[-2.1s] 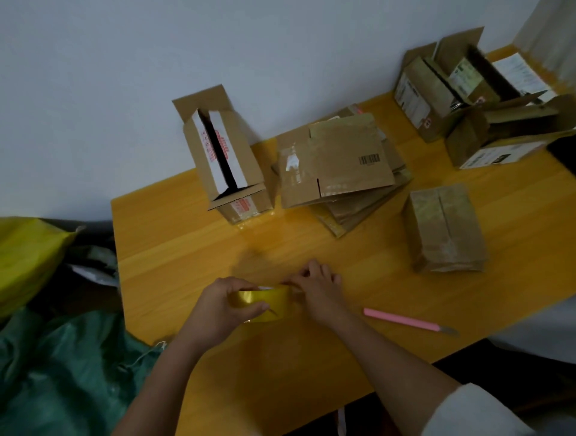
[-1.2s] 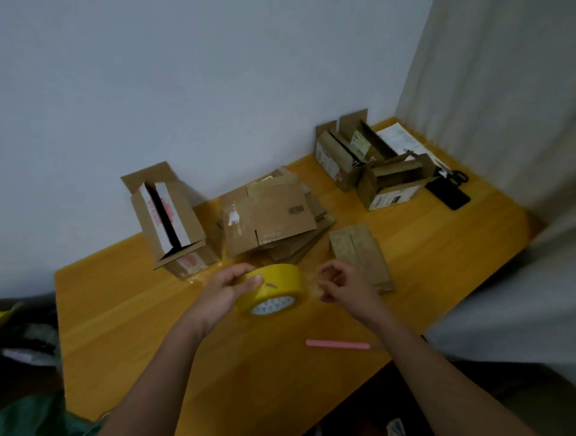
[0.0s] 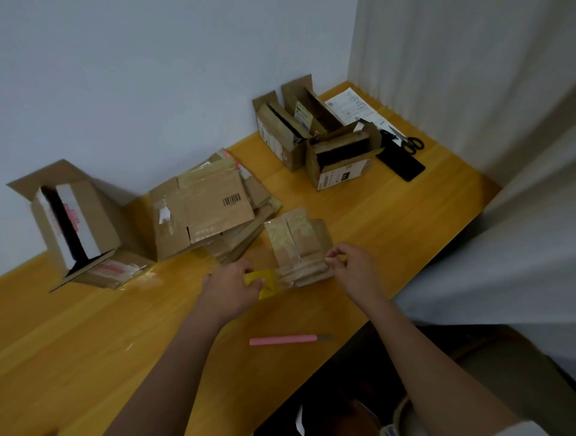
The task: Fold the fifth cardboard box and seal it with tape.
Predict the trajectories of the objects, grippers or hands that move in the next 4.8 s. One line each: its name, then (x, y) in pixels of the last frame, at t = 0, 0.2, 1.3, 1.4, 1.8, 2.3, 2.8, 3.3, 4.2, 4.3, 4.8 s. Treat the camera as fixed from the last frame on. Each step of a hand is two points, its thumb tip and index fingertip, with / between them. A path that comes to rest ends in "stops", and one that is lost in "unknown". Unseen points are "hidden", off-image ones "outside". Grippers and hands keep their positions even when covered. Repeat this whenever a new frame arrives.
yellow tape roll: (256, 285) (256, 287) (241, 290) (241, 290) (242, 290) (239, 289) (238, 288) (267, 276) (253, 290) (253, 292) (243, 303)
left hand: (264, 272)/(253, 271) (263, 277)/(252, 276) (306, 270)/(296, 259) (308, 270)/(298, 259) (307, 269)/(297, 257) (307, 270)/(298, 255) (305, 273)/(298, 253) (295, 276)/(278, 261) (263, 277)/(261, 270) (265, 276)/(264, 271) (257, 277)/(258, 271)
right hand: (326, 255)/(327, 262) (325, 257)/(326, 263) (339, 254)/(339, 265) (340, 255)/(339, 267) (340, 253)/(347, 254) (322, 265)/(319, 257) (324, 272)/(318, 262) (322, 286)/(304, 271) (301, 279)/(300, 266) (302, 286)/(302, 271) (306, 349)/(305, 342)

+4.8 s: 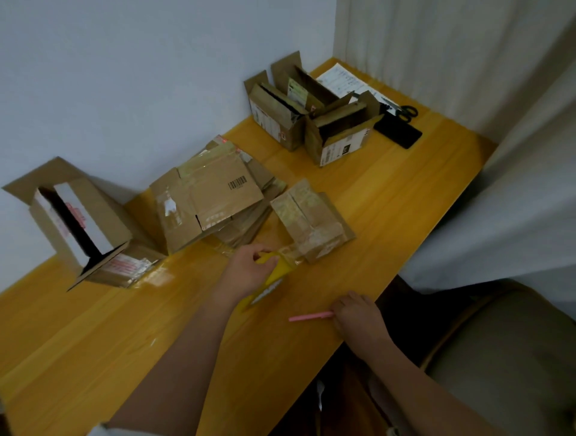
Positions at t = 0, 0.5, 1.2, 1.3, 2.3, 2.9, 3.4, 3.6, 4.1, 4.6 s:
yellow tape roll: (265, 280) (262, 284) (259, 286) (260, 285) (236, 302) (223, 335) (191, 351) (147, 372) (145, 374) (133, 391)
pink craft knife: (316, 316) (324, 276) (322, 281) (327, 279) (299, 295) (302, 302) stops
left hand: (277, 252)/(276, 248) (275, 250)/(278, 249) (275, 248)/(278, 254) (276, 248)/(280, 252) (246, 261)/(251, 261) (231, 302)/(227, 289) (190, 389)/(168, 351) (142, 396)/(122, 356) (146, 370)/(143, 338) (216, 311)/(215, 294)
right hand: (331, 320)/(329, 314) (300, 264)/(301, 260) (300, 267)/(303, 269) (303, 267)/(308, 271) (302, 294)/(289, 278) (241, 298)/(250, 303) (200, 314)/(215, 323) (183, 332)/(193, 345) (202, 335)/(222, 340) (309, 256)/(310, 264)

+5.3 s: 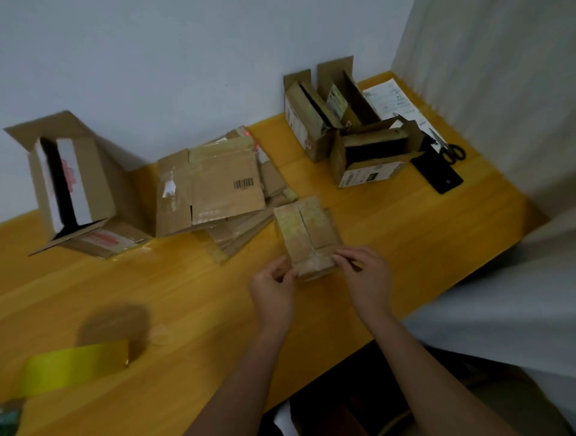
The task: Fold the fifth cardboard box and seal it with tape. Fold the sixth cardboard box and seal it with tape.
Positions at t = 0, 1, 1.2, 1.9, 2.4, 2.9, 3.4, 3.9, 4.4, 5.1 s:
small taped cardboard box: (309, 237) (316, 232) (316, 232) (316, 232) (316, 228) (304, 223) (328, 253) (364, 240) (402, 230) (399, 180)
left hand: (294, 268)/(288, 258) (291, 252)/(296, 250) (300, 259)/(301, 251) (291, 260)/(297, 252) (301, 256)/(306, 260) (252, 206)/(278, 237) (298, 221)/(307, 231) (354, 242)/(338, 249) (384, 204)/(373, 198) (262, 213)/(265, 205)
right hand: (335, 254)/(333, 249) (336, 234)/(338, 247) (335, 235)/(337, 247) (331, 262)/(336, 237) (337, 250)/(342, 240) (347, 254)/(344, 224) (370, 215)/(349, 227) (389, 250)/(387, 239) (428, 240)/(421, 230) (405, 195)/(384, 207)

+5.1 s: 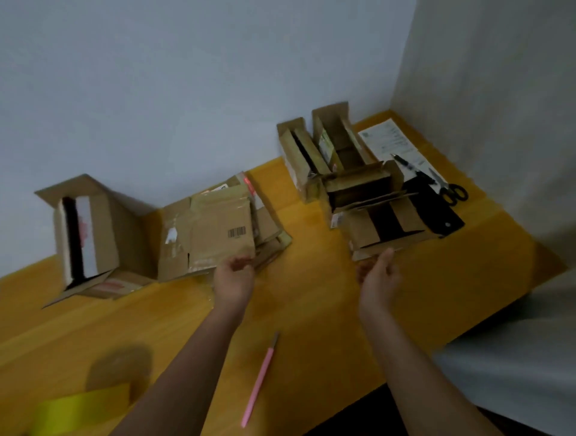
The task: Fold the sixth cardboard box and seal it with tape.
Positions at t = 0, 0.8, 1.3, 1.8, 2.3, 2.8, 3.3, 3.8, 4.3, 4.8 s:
cardboard box with printed barcode: (207, 232) (212, 225) (263, 274) (323, 339) (319, 321) (323, 318) (323, 321) (328, 321) (340, 319) (340, 313)
left hand: (247, 265)/(250, 257) (160, 251)/(152, 248) (182, 250)/(201, 255) (309, 343)/(274, 292) (300, 369)/(288, 314) (290, 318)/(275, 259) (292, 317)/(293, 291) (293, 321)/(297, 285) (303, 322)/(306, 287) (309, 317)/(315, 287)
right hand: (386, 249)/(366, 259) (251, 230)/(259, 206) (321, 271)/(313, 287) (372, 357)/(360, 357) (337, 380)/(361, 328) (352, 346)/(384, 312) (353, 333)/(371, 306) (345, 336)/(374, 306) (356, 338)/(394, 298) (358, 332)/(392, 301)

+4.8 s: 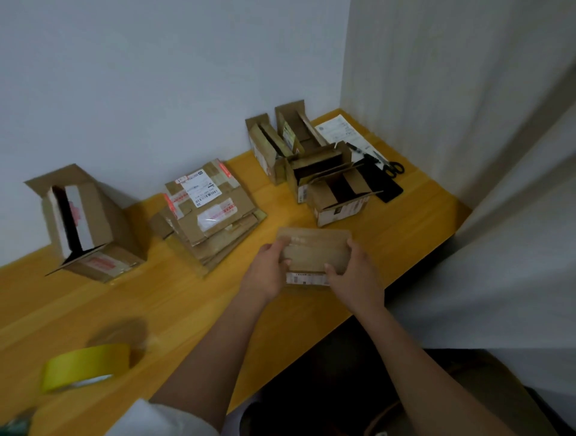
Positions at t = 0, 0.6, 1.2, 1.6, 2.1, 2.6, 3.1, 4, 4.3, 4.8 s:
yellow tape roll: (86, 368) (86, 368) (73, 384) (74, 378) (100, 330) (198, 272) (212, 246) (218, 248) (222, 252) (242, 260)
left hand: (287, 256)/(290, 234) (150, 299)/(149, 279) (54, 393)/(65, 373) (50, 381)/(65, 365) (75, 313)/(92, 300) (211, 247)/(170, 266) (274, 213)/(259, 223) (287, 243)/(257, 235) (287, 240)/(260, 240) (294, 246)/(263, 245)
right hand: (326, 262)/(350, 237) (231, 284)/(223, 273) (140, 350)/(127, 330) (132, 347)/(135, 348) (165, 303)/(159, 310) (286, 258)/(285, 266) (356, 225)/(363, 217) (350, 237)/(344, 247) (352, 237)/(350, 243) (352, 232)/(358, 229)

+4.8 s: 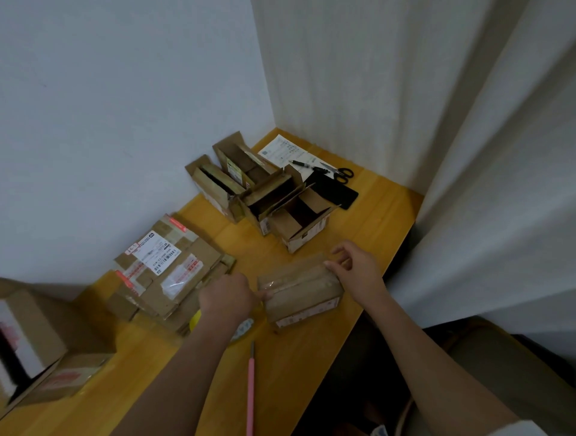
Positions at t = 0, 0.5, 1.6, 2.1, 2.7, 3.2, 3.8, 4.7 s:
yellow tape roll: (223, 322) (226, 323) (261, 332) (251, 362) (236, 362) (235, 357) (225, 375) (220, 371)
cardboard box with printed barcode: (300, 291) (298, 288) (310, 281) (298, 308) (293, 294) (290, 292) (292, 296) (276, 306)
pink craft knife: (251, 392) (251, 392) (251, 392) (251, 392) (251, 392) (251, 392) (251, 392) (251, 420)
left hand: (272, 291)/(241, 300) (270, 288)/(241, 300) (292, 288)/(275, 299) (270, 319)/(265, 313) (256, 320)/(252, 318) (247, 324)/(241, 326) (241, 326)/(244, 323) (237, 328)/(242, 329)
right hand: (325, 260)/(329, 254) (329, 257)/(332, 265) (318, 278)/(323, 251) (311, 294)/(310, 268) (286, 301)/(307, 265) (285, 297)/(306, 262) (261, 316)/(277, 293) (267, 414)/(262, 402)

